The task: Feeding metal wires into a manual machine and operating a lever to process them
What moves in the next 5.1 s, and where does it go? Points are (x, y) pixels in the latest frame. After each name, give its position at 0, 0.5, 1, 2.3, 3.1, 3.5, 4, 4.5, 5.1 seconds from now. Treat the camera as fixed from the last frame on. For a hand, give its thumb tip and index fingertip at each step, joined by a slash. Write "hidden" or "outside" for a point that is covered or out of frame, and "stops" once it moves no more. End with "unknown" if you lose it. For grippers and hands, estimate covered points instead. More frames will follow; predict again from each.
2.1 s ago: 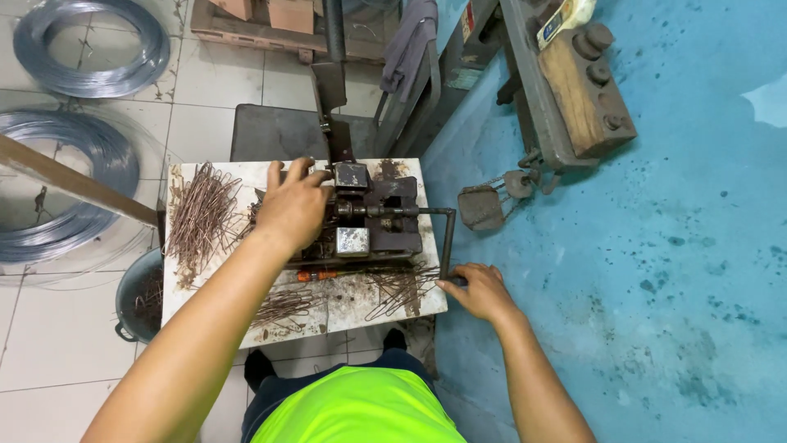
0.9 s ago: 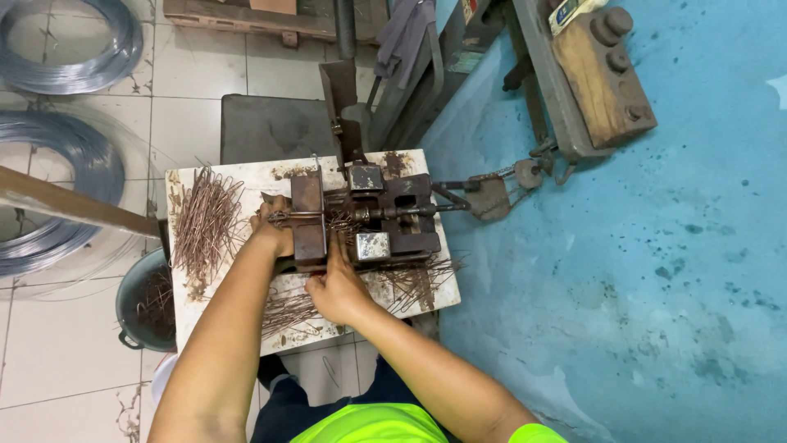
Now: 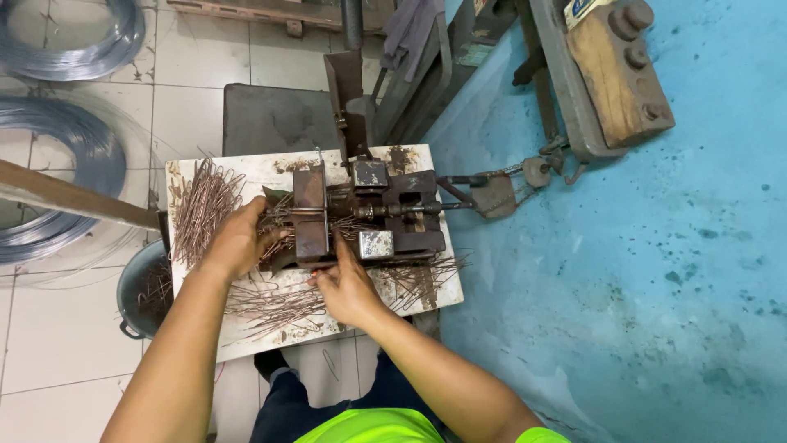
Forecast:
bent copper wire: hidden hidden hidden hidden hidden hidden (384, 284) (368, 314) (346, 306)
left hand: (274, 243)/(269, 214) (289, 259)/(289, 221) (291, 237)/(284, 226) (291, 323)/(266, 280) (278, 335)/(262, 294) (279, 334)/(262, 303) (270, 328)/(260, 301) (372, 333)/(372, 313) (318, 285)/(344, 273)
right hand: (318, 283)/(337, 235) (324, 278)/(337, 237) (337, 295)/(330, 258) (337, 314)/(334, 306) (342, 314)/(343, 309) (350, 303)/(350, 297) (377, 288)/(376, 283) (383, 313)/(373, 270) (374, 334)/(369, 324)

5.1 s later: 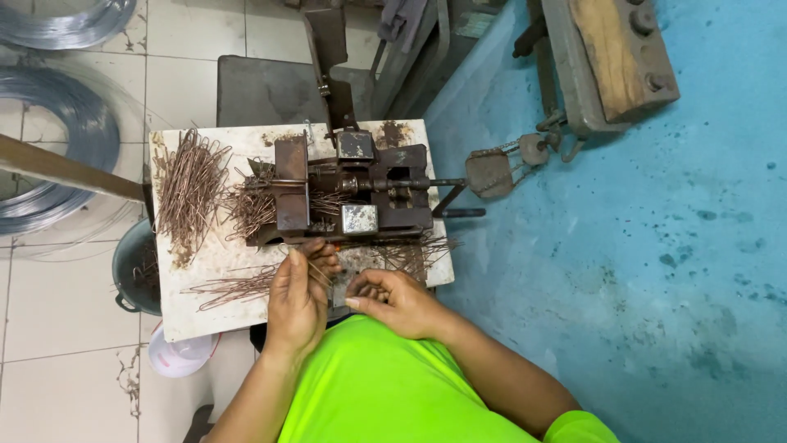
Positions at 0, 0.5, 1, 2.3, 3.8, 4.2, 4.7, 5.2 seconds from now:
metal crank handle: (449, 199) (449, 199) (449, 199) (462, 193) (517, 239) (448, 137) (468, 208) (438, 208)
hinged metal lever with black grip: (327, 43) (327, 43) (327, 43) (327, 43) (331, 14) (365, 210) stops
bent copper wire: (322, 276) (332, 185) (332, 184) (326, 178) hidden (305, 181) stops
left hand: (293, 254)/(320, 242) (265, 215)/(270, 199) (308, 220)/(294, 186) (314, 213)/(309, 190) outside (420, 279)/(407, 263) (402, 286)/(392, 284) (407, 314)/(391, 291)
right hand: (351, 304)/(347, 294) (400, 191)/(401, 187) (381, 181)/(381, 175) (446, 207)/(454, 202) (508, 260)/(502, 243) (453, 95)/(461, 84) (514, 256)/(502, 241) (443, 270)/(451, 252)

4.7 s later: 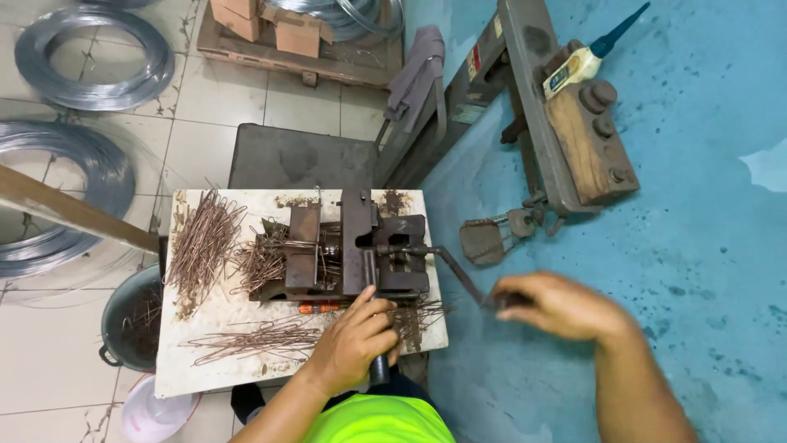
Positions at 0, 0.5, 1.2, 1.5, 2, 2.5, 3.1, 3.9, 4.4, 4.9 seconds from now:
metal crank handle: (461, 276) (436, 275) (451, 280) (433, 214) (458, 215) (436, 272) (472, 285) (470, 285) (466, 284) (449, 270)
hinged metal lever with black grip: (368, 277) (368, 273) (370, 270) (366, 270) (367, 269) (370, 262) (365, 117) (351, 120) stops
bent copper wire: (314, 246) (314, 246) (314, 246) (314, 246) (314, 246) (314, 246) (314, 246) (337, 235) (339, 237) hidden
left hand: (400, 344)/(391, 342) (404, 372)/(390, 350) (398, 360)/(387, 345) (399, 360)/(387, 347) (401, 358)/(387, 348) (410, 354)/(397, 342) (395, 75)/(372, 65) (333, 260)/(336, 242) (330, 248)/(344, 241) (256, 324)/(262, 311)
right hand: (503, 321)/(492, 306) (437, 332)/(446, 315) (492, 345)/(470, 304) (440, 191)/(440, 176) (494, 198)/(498, 187) (421, 313)/(431, 315) (467, 318)/(488, 337) (462, 313)/(478, 334) (457, 317)/(469, 330) (341, 340)/(340, 323)

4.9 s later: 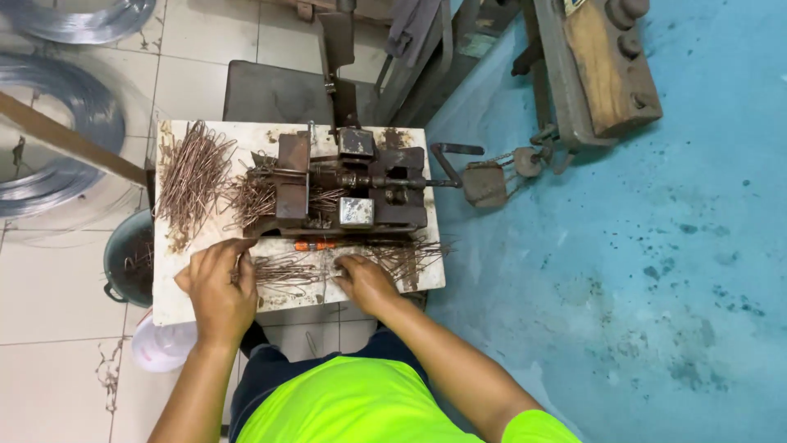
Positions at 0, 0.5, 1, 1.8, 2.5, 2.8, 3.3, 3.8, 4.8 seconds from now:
metal crank handle: (446, 165) (446, 165) (446, 165) (446, 165) (446, 165) (446, 165) (446, 165) (446, 184) (427, 204)
bent copper wire: hidden hidden (281, 272) (346, 236) (320, 176) (320, 179) (324, 177) (322, 176) hidden
left hand: (245, 261)/(250, 247) (244, 319)/(249, 309) (254, 305)/(257, 295) (323, 222)/(323, 227) (325, 214)/(303, 172) (331, 217)/(318, 177) (308, 200)/(317, 192) (303, 195)/(315, 178) (333, 133)/(322, 102)
right hand: (335, 282)/(334, 265) (287, 287)/(285, 272) (304, 277)/(302, 270) (388, 256)/(388, 247) (364, 178)/(363, 177) (361, 184)/(359, 181) (337, 243)/(338, 237) (438, 200)/(441, 182) (416, 251)/(425, 218)

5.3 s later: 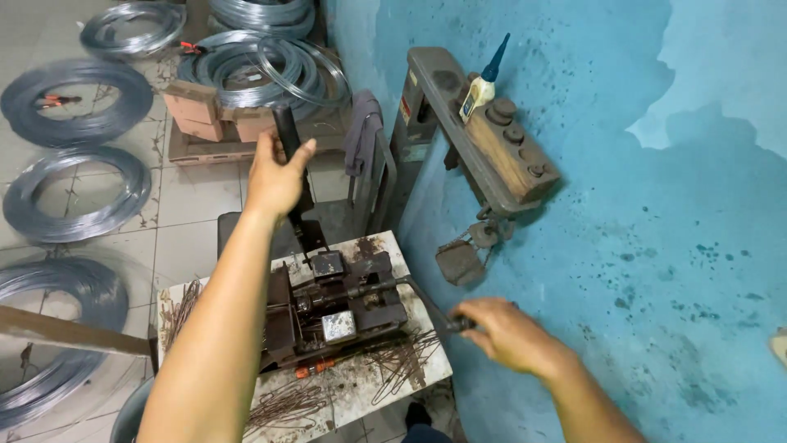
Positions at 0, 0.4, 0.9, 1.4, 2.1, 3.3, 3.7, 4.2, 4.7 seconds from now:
metal crank handle: (428, 303) (395, 246) (398, 283) (395, 301) (390, 298) (388, 285) (428, 309) (428, 308) (396, 278)
hinged metal lever with black grip: (298, 178) (336, 309) (341, 316) (339, 312) (336, 311) (338, 303) (314, 206) (292, 193) (292, 193)
bent copper wire: hidden (288, 304) (288, 304) (288, 304) (288, 304) (288, 304) (293, 302) (298, 300) (303, 297)
left hand: (312, 144)/(289, 134) (384, 361)/(370, 358) (383, 367)/(371, 369) (388, 365)/(373, 374) (384, 365)/(369, 378) (390, 350)/(375, 356) (335, 174)/(307, 169) (305, 224)/(290, 186) (307, 315)/(310, 313)
right hand: (465, 336)/(452, 325) (397, 219)/(393, 204) (470, 321)/(457, 313) (442, 357)/(428, 344) (460, 377)/(452, 353) (441, 337)/(468, 336) (439, 353)/(454, 353) (427, 350)/(440, 324) (343, 401)/(339, 381)

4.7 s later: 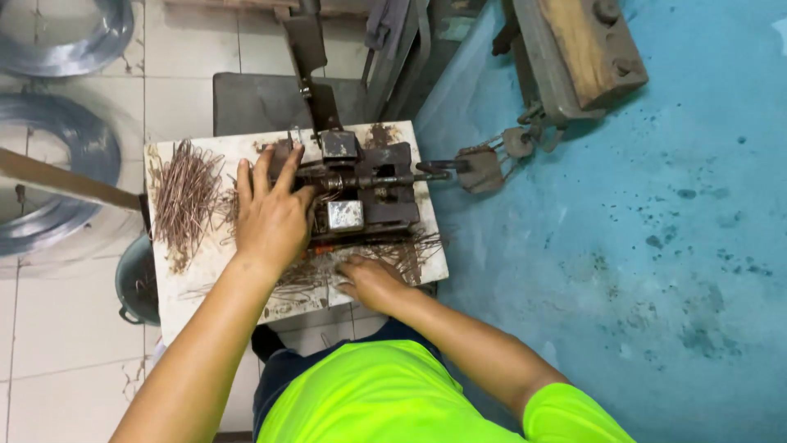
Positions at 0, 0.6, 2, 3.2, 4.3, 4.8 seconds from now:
metal crank handle: (440, 169) (440, 169) (440, 169) (440, 169) (424, 181) (423, 189)
bent copper wire: hidden (277, 274) (324, 228) (311, 181) (302, 178) (308, 181)
left hand: (311, 201)/(315, 199) (255, 318)/(255, 309) (327, 222)/(328, 230) (315, 219)/(302, 180) (284, 209)/(293, 170) (295, 212)/(307, 153)
right hand: (340, 290)/(337, 271) (311, 275)/(298, 273) (372, 234)/(370, 229) (350, 187)/(347, 183) (427, 202)/(432, 200) (425, 228)/(426, 206)

